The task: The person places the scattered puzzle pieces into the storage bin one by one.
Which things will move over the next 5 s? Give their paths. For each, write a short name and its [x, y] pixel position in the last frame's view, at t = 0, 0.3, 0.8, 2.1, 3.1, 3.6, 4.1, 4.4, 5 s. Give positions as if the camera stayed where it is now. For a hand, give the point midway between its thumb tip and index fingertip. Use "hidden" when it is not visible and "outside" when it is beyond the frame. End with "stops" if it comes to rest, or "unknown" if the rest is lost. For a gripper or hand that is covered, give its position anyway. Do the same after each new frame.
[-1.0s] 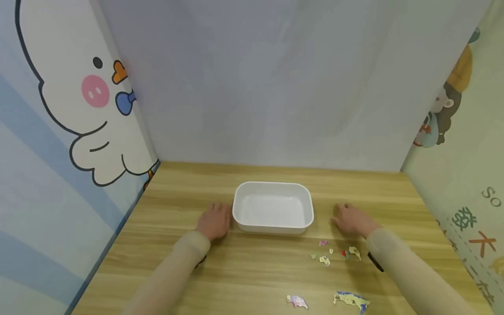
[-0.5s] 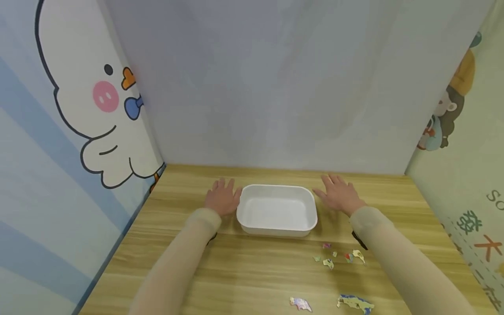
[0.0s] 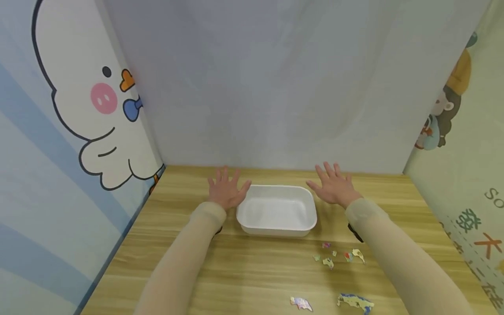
left hand: [242, 173] [243, 172] [238, 175] [232, 194] [237, 200] stops

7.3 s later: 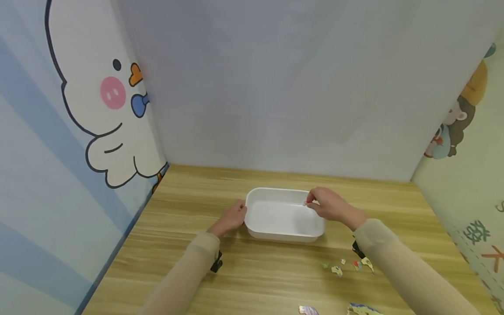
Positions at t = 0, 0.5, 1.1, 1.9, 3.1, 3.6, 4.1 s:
small pink puzzle piece: [306, 204] [286, 205] [273, 201] [259, 204] [259, 210] stops
right hand: [301, 202] [281, 202] [269, 199] [256, 200] [255, 204] [256, 197] [264, 196]

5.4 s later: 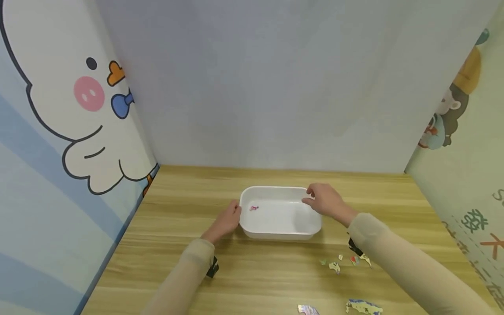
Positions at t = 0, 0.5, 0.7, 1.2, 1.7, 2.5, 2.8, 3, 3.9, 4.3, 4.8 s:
yellow puzzle piece with a thin tail: [365, 259] [365, 259] [365, 259] [365, 259] [365, 259] [366, 259] [367, 260] [367, 260] [367, 257] [360, 243] [347, 230]
right hand: [300, 195] [316, 202] [323, 209] [343, 232] [350, 246] [352, 248] [352, 248] [352, 248] [354, 247] [348, 234] unknown

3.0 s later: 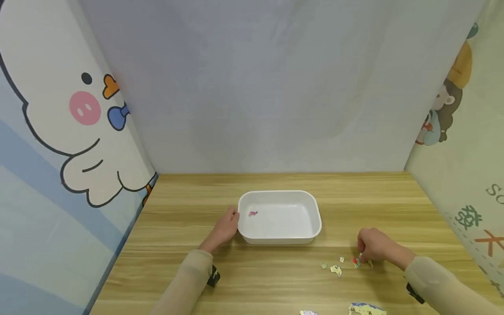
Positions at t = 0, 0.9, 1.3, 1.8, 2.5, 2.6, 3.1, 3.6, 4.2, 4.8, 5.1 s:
yellow puzzle piece with a thin tail: [367, 261] [367, 258] [359, 244] [346, 232] [329, 215] [326, 213] [308, 207] [296, 204] [280, 206] [275, 210] [272, 211]
right hand: [352, 249] [354, 248] [347, 235] unknown

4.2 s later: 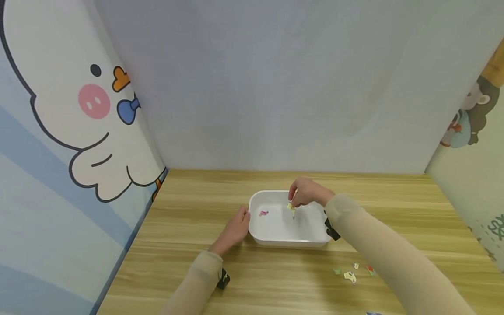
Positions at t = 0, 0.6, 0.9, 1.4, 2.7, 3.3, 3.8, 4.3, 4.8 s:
yellow puzzle piece with a thin tail: [291, 208] [286, 212] [283, 212] [279, 213] [273, 216] stops
right hand: [288, 200] [280, 203] [278, 204] [275, 204] [272, 203] [275, 201] [277, 200] [286, 195] [300, 198]

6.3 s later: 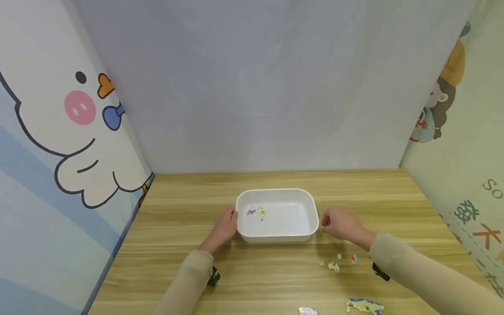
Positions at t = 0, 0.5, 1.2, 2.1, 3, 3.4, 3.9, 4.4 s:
small light green puzzle piece: [321, 262] [321, 262] [321, 262] [321, 262] [318, 255] [316, 244] [309, 230] [303, 222]
right hand: [317, 224] [315, 242] [315, 259] [313, 256] [310, 246] [308, 237] [303, 223] [297, 217]

